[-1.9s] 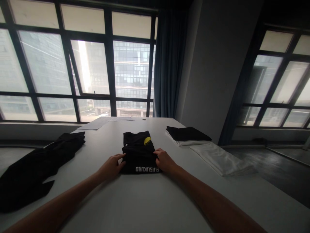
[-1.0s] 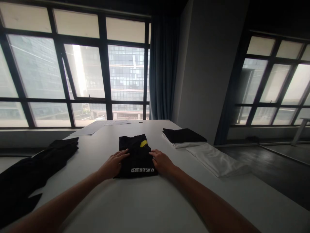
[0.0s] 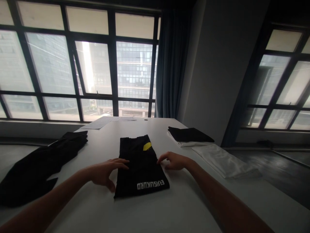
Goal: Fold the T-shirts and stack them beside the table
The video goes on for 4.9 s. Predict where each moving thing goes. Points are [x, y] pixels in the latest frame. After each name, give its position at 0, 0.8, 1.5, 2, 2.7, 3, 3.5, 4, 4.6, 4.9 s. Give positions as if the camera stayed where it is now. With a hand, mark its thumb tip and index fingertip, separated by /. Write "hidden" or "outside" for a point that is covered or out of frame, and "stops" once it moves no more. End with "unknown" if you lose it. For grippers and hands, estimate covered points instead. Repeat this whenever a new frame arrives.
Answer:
black T-shirt with yellow and white graphic: [139, 164] [138, 170] [133, 160] [133, 161] [131, 162] [132, 162] [132, 161] [132, 160] [131, 160] [130, 160]
left hand: [113, 193]/[128, 169] [117, 172]/[124, 172] [122, 167]/[119, 168] [131, 162]/[132, 153] [117, 152]/[114, 157] [119, 153]/[117, 155] [119, 150]/[118, 150] [117, 156]/[122, 151] [134, 165]/[134, 154] [134, 164]/[132, 153]
right hand: [166, 169]/[157, 165] [160, 166]/[155, 169] [149, 160]/[149, 152] [145, 160]/[143, 152] [144, 164]/[145, 156] [144, 164]/[145, 156] [144, 164]/[145, 156] [144, 164]/[144, 156] [128, 156]/[130, 149] [131, 153]/[135, 146]

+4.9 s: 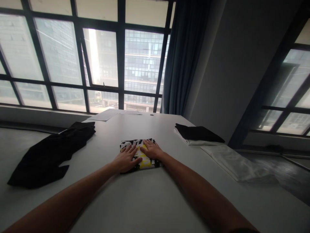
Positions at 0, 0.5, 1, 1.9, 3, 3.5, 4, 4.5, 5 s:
black T-shirt with yellow and white graphic: [139, 155] [140, 156] [139, 155] [140, 155] [223, 148] [233, 156] stops
black Nike T-shirt: [52, 151] [52, 151] [52, 151] [52, 151] [52, 151] [52, 151] [53, 151] [121, 146] [135, 151]
left hand: [143, 160]/[140, 148] [134, 152]/[130, 144] [147, 164]/[145, 152] [131, 152]/[126, 144] [129, 153]/[126, 147] [129, 152]/[127, 147] [85, 141]/[79, 142] [130, 159]/[132, 149] [100, 135]/[104, 133]
right hand: [139, 148]/[143, 141] [141, 144]/[144, 140] [144, 146]/[147, 141] [147, 150]/[152, 152] [233, 132]/[238, 132] [201, 152]/[204, 148] [201, 148]/[204, 146] [171, 151]/[170, 142] [175, 152]/[171, 150]

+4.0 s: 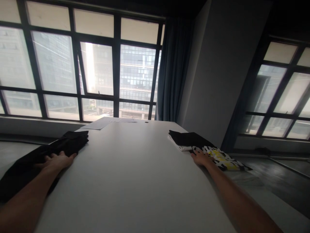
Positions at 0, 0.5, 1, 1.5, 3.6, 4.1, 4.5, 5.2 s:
black Nike T-shirt: [43, 162] [114, 154] [128, 158] [134, 164] [138, 163] [138, 175] [136, 167] [134, 157]
left hand: [76, 151]/[70, 151] [123, 167]/[126, 156] [93, 144]/[97, 141] [89, 162]/[102, 158] [109, 178]/[117, 162] [111, 158]/[112, 157] unknown
right hand: [193, 152]/[195, 150] [164, 157]/[163, 148] [167, 157]/[163, 156] [170, 159]/[168, 156] [178, 177]/[173, 163] [162, 158]/[166, 156] [160, 147]/[164, 140] [155, 148]/[158, 144]

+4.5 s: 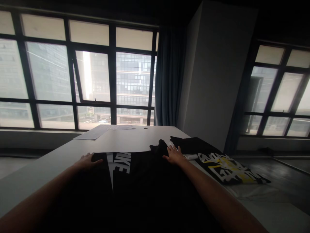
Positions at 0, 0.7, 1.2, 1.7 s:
black Nike T-shirt: [136, 188] [133, 176] [132, 179] [133, 180]
right hand: [162, 158]/[167, 149] [157, 160]/[160, 155] [174, 170]/[175, 163] [181, 169]/[180, 164]

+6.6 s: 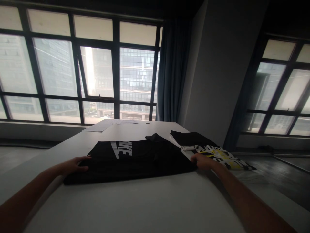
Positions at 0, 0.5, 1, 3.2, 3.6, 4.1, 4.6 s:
black Nike T-shirt: [137, 160] [137, 161] [137, 161] [138, 183] [134, 182] [133, 170] [132, 167]
right hand: [197, 166]/[195, 166] [205, 171]/[200, 168] [177, 157]/[177, 159] [176, 160]/[177, 159] [168, 149]/[166, 145] [166, 135]/[165, 133] [179, 155]/[176, 154]

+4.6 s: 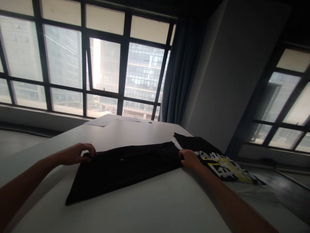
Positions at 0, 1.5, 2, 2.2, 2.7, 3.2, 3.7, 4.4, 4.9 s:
black Nike T-shirt: [133, 167] [133, 155] [132, 156] [133, 156] [132, 158] [132, 157] [132, 157] [134, 158] [121, 151]
left hand: [92, 159]/[91, 158] [87, 157]/[82, 153] unknown
right hand: [184, 159]/[180, 158] [183, 157]/[184, 155] [189, 158]/[188, 159] [189, 158]/[190, 161] [188, 163]/[180, 156] [181, 157]/[176, 156] [177, 155]/[177, 154] [168, 163]/[171, 158] [151, 150]/[152, 145]

